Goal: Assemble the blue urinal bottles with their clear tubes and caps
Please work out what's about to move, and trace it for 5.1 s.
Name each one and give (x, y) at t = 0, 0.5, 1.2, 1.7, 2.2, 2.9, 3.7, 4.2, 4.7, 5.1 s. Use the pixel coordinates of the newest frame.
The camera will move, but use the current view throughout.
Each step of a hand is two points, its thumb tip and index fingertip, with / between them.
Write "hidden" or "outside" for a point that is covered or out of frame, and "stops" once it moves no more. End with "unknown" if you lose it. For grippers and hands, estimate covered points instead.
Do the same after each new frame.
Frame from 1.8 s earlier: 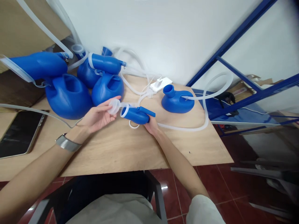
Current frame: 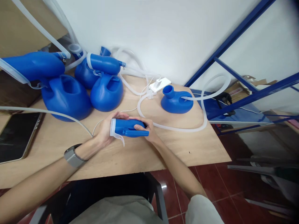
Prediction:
small blue urinal receiver with handle: (129, 128) (135, 123) (136, 123) (133, 118) stops
translucent cap with strap: (113, 128) (120, 123) (122, 123) (121, 121) (120, 124) (121, 126) (122, 129) (122, 128) (121, 125) (123, 126)
left hand: (120, 110)/(126, 116) (131, 135)/(130, 107) (133, 128)/(129, 116) (131, 124)/(130, 114) (127, 121)/(128, 119) (129, 123)/(129, 121) (129, 124)/(129, 125) (131, 125)/(132, 124) (129, 124)/(128, 125) (130, 124)/(128, 126)
right hand: (132, 124)/(127, 119) (141, 115)/(135, 118) (143, 113)/(133, 117) (132, 125)/(136, 111) (133, 127)/(137, 119) (134, 124)/(137, 122) (135, 127)/(135, 126) (136, 124)/(137, 125) stops

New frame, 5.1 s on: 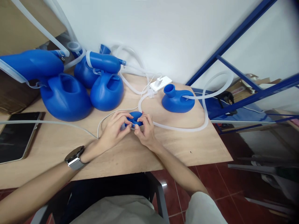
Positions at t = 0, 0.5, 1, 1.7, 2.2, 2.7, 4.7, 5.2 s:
small blue urinal receiver with handle: (134, 119) (132, 121) (121, 109) (127, 114) (126, 113) (129, 109) stops
translucent cap with strap: (123, 126) (121, 127) (108, 109) (115, 112) (114, 114) (109, 114) stops
white plastic ring: hidden hidden (133, 124) (144, 111) (144, 112) (128, 124) (152, 91) (150, 91)
blue urinal bottle: (178, 101) (178, 101) (178, 101) (178, 101) (178, 101) (178, 101) (165, 106) (163, 106)
left hand: (131, 124)/(128, 126) (133, 131)/(133, 118) (120, 109)/(113, 102) (129, 121)/(119, 100) (126, 116)/(118, 99) (129, 128)/(130, 125) (156, 94)/(153, 86) (154, 93)/(153, 90)
right hand: (136, 124)/(136, 123) (135, 121)/(136, 122) (129, 130)/(131, 111) (142, 112)/(143, 105) (141, 115)/(145, 104) (128, 133)/(132, 113) (185, 101)/(180, 98) (182, 102)/(179, 99)

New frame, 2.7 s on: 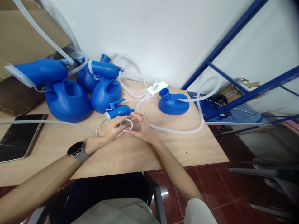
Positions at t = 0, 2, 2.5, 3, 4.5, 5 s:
white plastic ring: (126, 125) (148, 95) (146, 95) hidden (156, 98) (156, 98)
blue urinal bottle: (173, 104) (161, 108) (160, 109) (160, 109) (167, 112) (169, 111)
left hand: (127, 129)/(128, 127) (152, 97)/(150, 90) (150, 96)/(149, 94) unknown
right hand: (126, 134)/(129, 114) (180, 104)/(176, 101) (177, 104)/(174, 102) (176, 104)/(174, 104) (187, 107)/(181, 105) (182, 108)/(186, 97)

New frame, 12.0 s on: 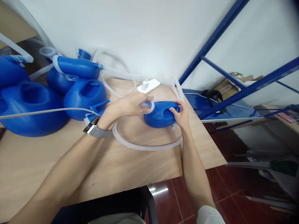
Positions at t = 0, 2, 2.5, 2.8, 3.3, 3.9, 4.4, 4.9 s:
blue urinal bottle: (161, 114) (154, 129) (152, 127) stops
clear tube with connector cap: hidden (186, 138) (183, 134) (184, 133) (183, 131) (183, 131) (185, 137) (184, 136)
right hand: (169, 107)/(172, 102) (145, 100)/(145, 88) (143, 100)/(147, 90) (143, 97)/(146, 90) (143, 97)/(147, 90) (143, 96)/(144, 89) (158, 92)/(145, 87) (147, 96)/(145, 87)

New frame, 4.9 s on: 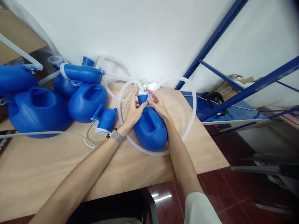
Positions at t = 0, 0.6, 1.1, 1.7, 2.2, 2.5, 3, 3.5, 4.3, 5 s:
small blue urinal receiver with handle: (107, 120) (107, 120) (107, 120) (107, 120) (107, 120) (107, 120) (107, 123) (108, 126) (97, 127) (94, 128)
clear tube with connector cap: (184, 138) (185, 136) (185, 137) (183, 135) (186, 139) (198, 136) (191, 141) (179, 150) (178, 154) (179, 155)
left hand: (145, 103)/(140, 90) (146, 103)/(140, 89) (146, 103)/(140, 88) (146, 104)/(140, 88) (146, 105)/(141, 89) (141, 102)/(138, 90) (125, 110)/(118, 105) (112, 127)/(109, 117) (107, 127)/(104, 115) (105, 126)/(102, 114)
right hand: (147, 98)/(145, 90) (147, 97)/(146, 91) (147, 100)/(145, 91) (146, 100)/(146, 92) (147, 100)/(147, 90) (171, 85)/(182, 72) (144, 116)/(155, 86) (122, 119)/(122, 102) (131, 106)/(136, 106) (126, 109)/(131, 110)

